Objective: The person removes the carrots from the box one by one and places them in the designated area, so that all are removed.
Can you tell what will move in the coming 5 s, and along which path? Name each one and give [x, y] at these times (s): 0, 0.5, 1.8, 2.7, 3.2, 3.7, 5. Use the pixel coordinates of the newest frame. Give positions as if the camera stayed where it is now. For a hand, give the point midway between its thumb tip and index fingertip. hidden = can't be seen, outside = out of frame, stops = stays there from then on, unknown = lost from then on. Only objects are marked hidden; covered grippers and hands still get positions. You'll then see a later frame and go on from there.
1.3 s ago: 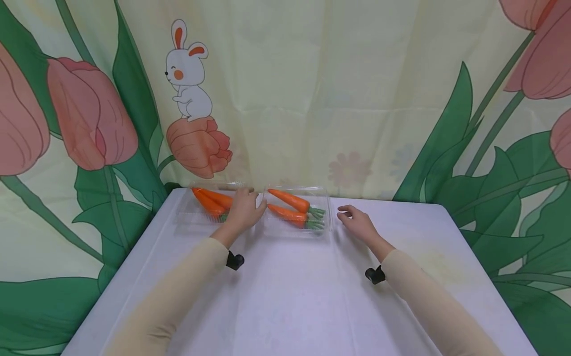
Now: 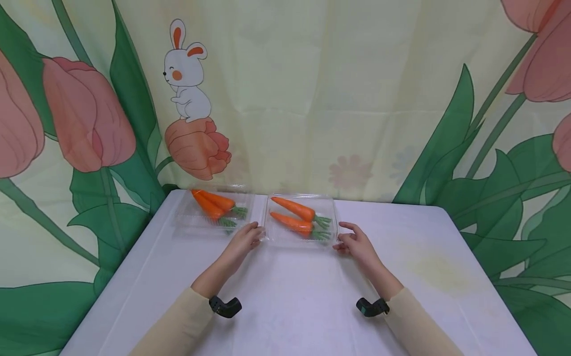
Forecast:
clear plastic clamshell box: [301, 221] [304, 229] [309, 251] stops
orange carrot with green top: [297, 209] [300, 218] [306, 235] stops
orange carrot with green top: [295, 224] [298, 233] [303, 253] stops
left hand: [262, 227] [262, 237] [270, 265] [270, 267] [269, 265] [269, 267] [267, 271]
right hand: [344, 229] [348, 244] [357, 268] [355, 271] [354, 277] [351, 274] [351, 270]

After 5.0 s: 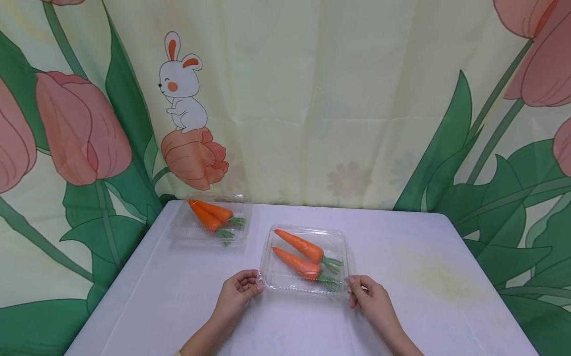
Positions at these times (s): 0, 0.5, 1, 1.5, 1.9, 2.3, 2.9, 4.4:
clear plastic clamshell box: [305, 260] [304, 262] [304, 262] [304, 263] [303, 262] [304, 264] [305, 268] [308, 275]
orange carrot with green top: [300, 264] [299, 265] [299, 267] [298, 266] [300, 276] stops
left hand: [265, 283] [264, 287] [261, 270] [264, 259] [263, 259] [264, 259] [266, 259] [267, 267]
right hand: [352, 281] [352, 284] [352, 284] [351, 271] [349, 270] [355, 253] [350, 213] [346, 223]

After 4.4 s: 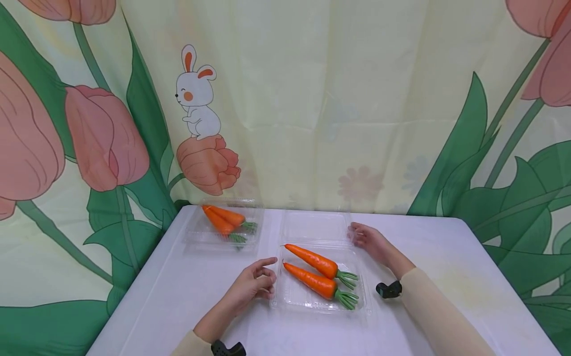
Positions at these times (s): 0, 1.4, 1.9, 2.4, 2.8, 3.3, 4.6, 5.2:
left hand: [278, 271] [279, 272] [279, 272] [279, 272] [278, 269] [292, 255] [333, 276] [334, 277]
right hand: [358, 228] [366, 257] [365, 275] [364, 277] [365, 278] [365, 280] stops

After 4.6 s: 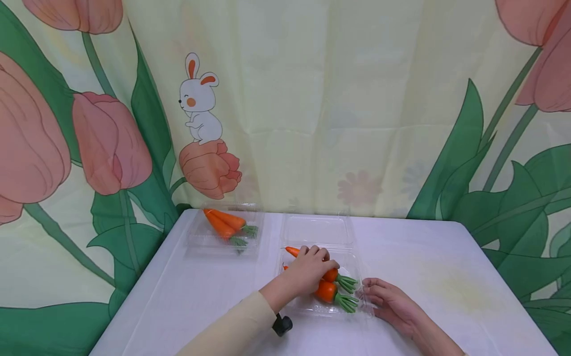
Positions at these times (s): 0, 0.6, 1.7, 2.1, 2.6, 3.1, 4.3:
orange carrot with green top: [319, 266] [318, 266] [318, 264] [317, 255] [313, 259] [300, 263] [270, 279]
left hand: [333, 278] [334, 279] [332, 272] [329, 257] [325, 247] [309, 248] [277, 266]

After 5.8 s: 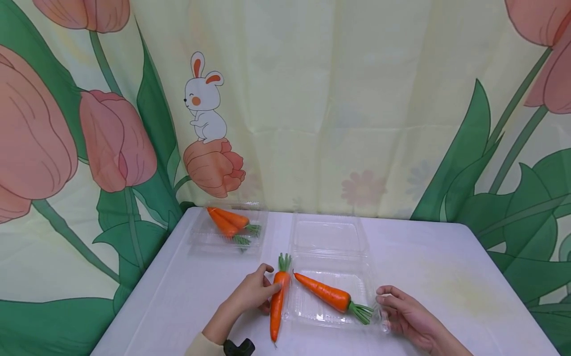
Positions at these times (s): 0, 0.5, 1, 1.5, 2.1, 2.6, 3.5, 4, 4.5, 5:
orange carrot with green top: [327, 293] [327, 293] [327, 293] [327, 293] [328, 295] [329, 296] [329, 290] [320, 273] [313, 271] [305, 268]
left hand: [281, 282] [281, 275] [293, 264] [318, 275] [347, 307] [349, 302] [348, 297] [335, 267] [321, 256] [313, 253]

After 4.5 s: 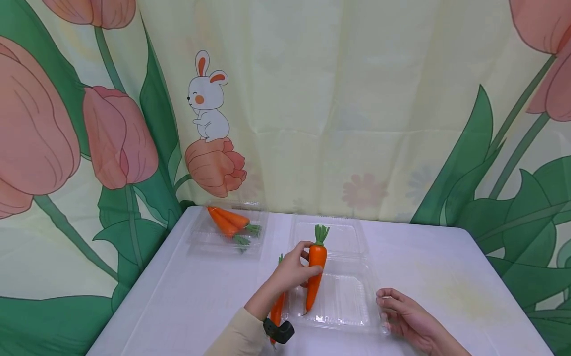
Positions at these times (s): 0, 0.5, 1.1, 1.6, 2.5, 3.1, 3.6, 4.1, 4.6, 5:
clear plastic clamshell box: [334, 298] [332, 297] [332, 296] [333, 296] [333, 296] [335, 297] [340, 299] [349, 298] [361, 298] [376, 299]
orange carrot with green top: [315, 273] [308, 270] [289, 272] [270, 280] [262, 297] stops
left hand: [322, 258] [314, 254] [295, 257] [278, 264] [270, 283] [270, 283] [263, 278] [244, 255] [248, 235] [245, 237]
right hand: [380, 299] [379, 298] [379, 297] [380, 297] [382, 297] [384, 298] [391, 299] [401, 299] [415, 299] [432, 301]

